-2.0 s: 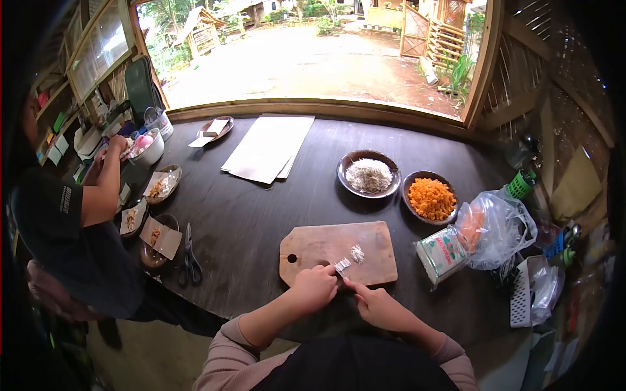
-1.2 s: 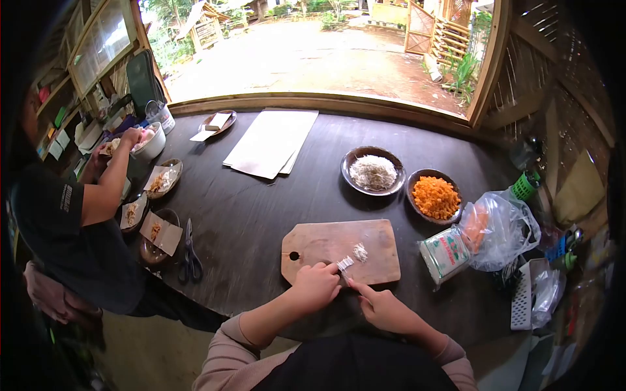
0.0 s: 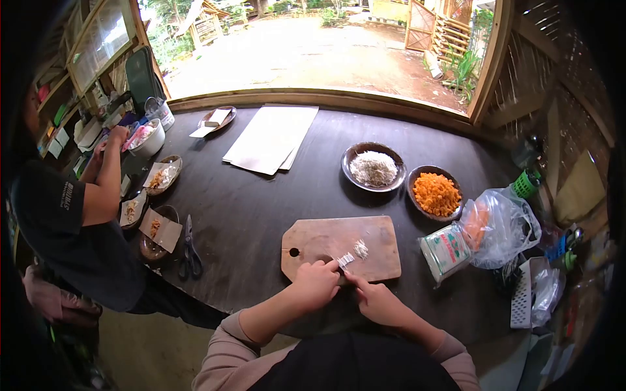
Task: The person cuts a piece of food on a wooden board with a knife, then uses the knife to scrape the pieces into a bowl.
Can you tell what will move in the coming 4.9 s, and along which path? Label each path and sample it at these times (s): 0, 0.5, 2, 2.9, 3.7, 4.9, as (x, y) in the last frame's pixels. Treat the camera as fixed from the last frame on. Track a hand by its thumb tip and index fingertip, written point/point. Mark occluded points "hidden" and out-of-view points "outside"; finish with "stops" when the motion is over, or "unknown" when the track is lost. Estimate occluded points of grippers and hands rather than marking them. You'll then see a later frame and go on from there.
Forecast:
left hand: (335, 289)/(330, 280) (337, 289)/(330, 280) (338, 291)/(331, 277) (339, 290)/(330, 279) (340, 290)/(330, 280) (334, 272)/(334, 269)

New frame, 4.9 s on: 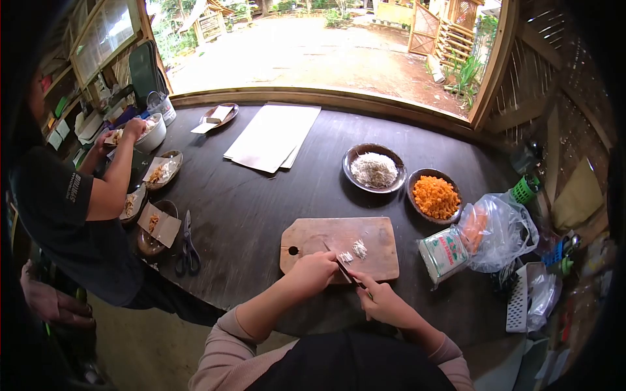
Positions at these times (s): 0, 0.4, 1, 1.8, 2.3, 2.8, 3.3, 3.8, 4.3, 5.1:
left hand: (332, 271)/(333, 268) (337, 268)/(336, 266) (340, 278)/(334, 272) stops
right hand: (360, 290)/(350, 270) (363, 284)/(354, 266) (362, 289)/(355, 268) (360, 291)/(350, 269) (360, 291)/(351, 270) (361, 290)/(352, 270) (361, 288)/(352, 268) (360, 281)/(353, 263) (361, 285)/(352, 267) (353, 276)/(345, 259)

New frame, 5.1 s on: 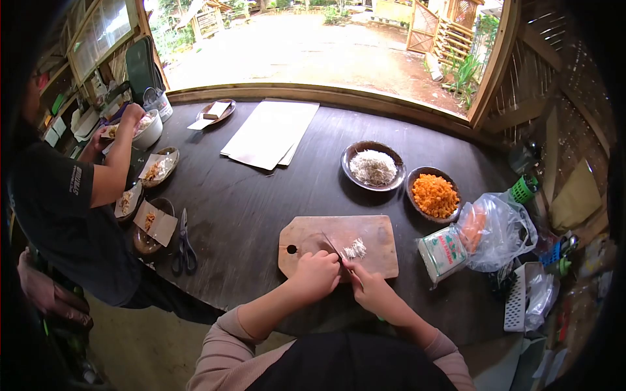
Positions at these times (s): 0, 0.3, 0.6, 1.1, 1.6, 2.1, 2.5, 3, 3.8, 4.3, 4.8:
green-handled kitchen knife: (345, 266) (351, 266) (347, 268) (347, 269) (347, 266) (347, 268) (346, 268) (346, 267) (382, 262) (380, 265) (387, 261)
left hand: (337, 276)/(330, 270) (336, 278)/(330, 270) (338, 278)/(330, 270) (338, 279)/(330, 271) (340, 280)/(331, 270) (341, 280)/(331, 269) (341, 279)/(331, 269) (341, 280)/(330, 273) (349, 278)/(343, 258) (341, 274)/(338, 229) (352, 253)/(342, 220)
right hand: (353, 276)/(345, 258) (360, 278)/(352, 261) (359, 283)/(350, 265) (357, 280)/(349, 264) (359, 281)/(351, 265) (357, 280)/(349, 265) (357, 280)/(350, 265) (357, 280)/(348, 264) (388, 273)/(391, 256) (391, 278)/(388, 264) (395, 272)/(391, 257)

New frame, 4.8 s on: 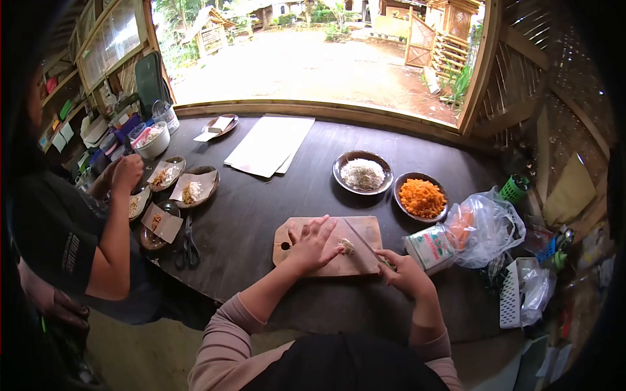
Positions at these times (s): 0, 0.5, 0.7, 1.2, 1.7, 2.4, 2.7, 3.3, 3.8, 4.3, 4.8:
green-handled kitchen knife: (372, 254) (374, 260) (371, 264) (372, 263) (369, 258) (389, 177) (387, 167) (377, 246) (381, 264) (375, 275) (371, 271)
sliced white food pieces: (345, 246) (347, 246) (347, 246) (349, 247) (343, 241) (369, 158) (338, 251) stops
left hand: (340, 248)/(331, 218) (347, 287)/(340, 241) unknown
right hand: (379, 264)/(376, 251) (384, 268)/(379, 256) (381, 271)/(375, 258) (381, 268)/(375, 257) (384, 263)/(376, 254) (399, 184)/(395, 177) (398, 177)/(397, 167) (397, 257)/(391, 244) (395, 278)/(393, 263) (385, 289)/(383, 275) (380, 283)/(378, 268)

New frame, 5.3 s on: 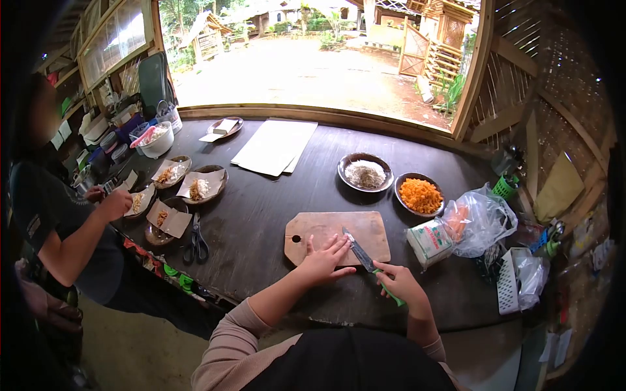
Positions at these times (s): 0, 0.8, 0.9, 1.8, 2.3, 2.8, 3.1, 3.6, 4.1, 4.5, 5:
green-handled kitchen knife: (368, 262) (381, 232) (385, 214) (377, 224) (373, 261) (368, 263) (370, 263) (368, 263) (379, 231) (384, 176) (393, 218)
sliced white food pieces: (349, 239) (361, 208) (365, 192) (364, 172) stops
left hand: (354, 269)/(347, 239) (324, 206)/(348, 219) (333, 209)/(357, 220) (334, 224)/(337, 222) (341, 261)/(345, 248) (342, 262)/(342, 244) (341, 262)/(341, 243) (342, 258)/(343, 239) (345, 247)/(343, 245) (341, 243)/(348, 232) (342, 244)/(347, 232)
right hand: (377, 273)/(373, 261) (394, 242)/(387, 233) (397, 222)/(390, 214) (391, 231)/(384, 220) (388, 271)/(382, 259) (382, 274)/(375, 263) (383, 273)/(378, 261) (382, 273)/(376, 262) (394, 241)/(386, 232) (393, 188)/(390, 173) (395, 222)/(393, 208)

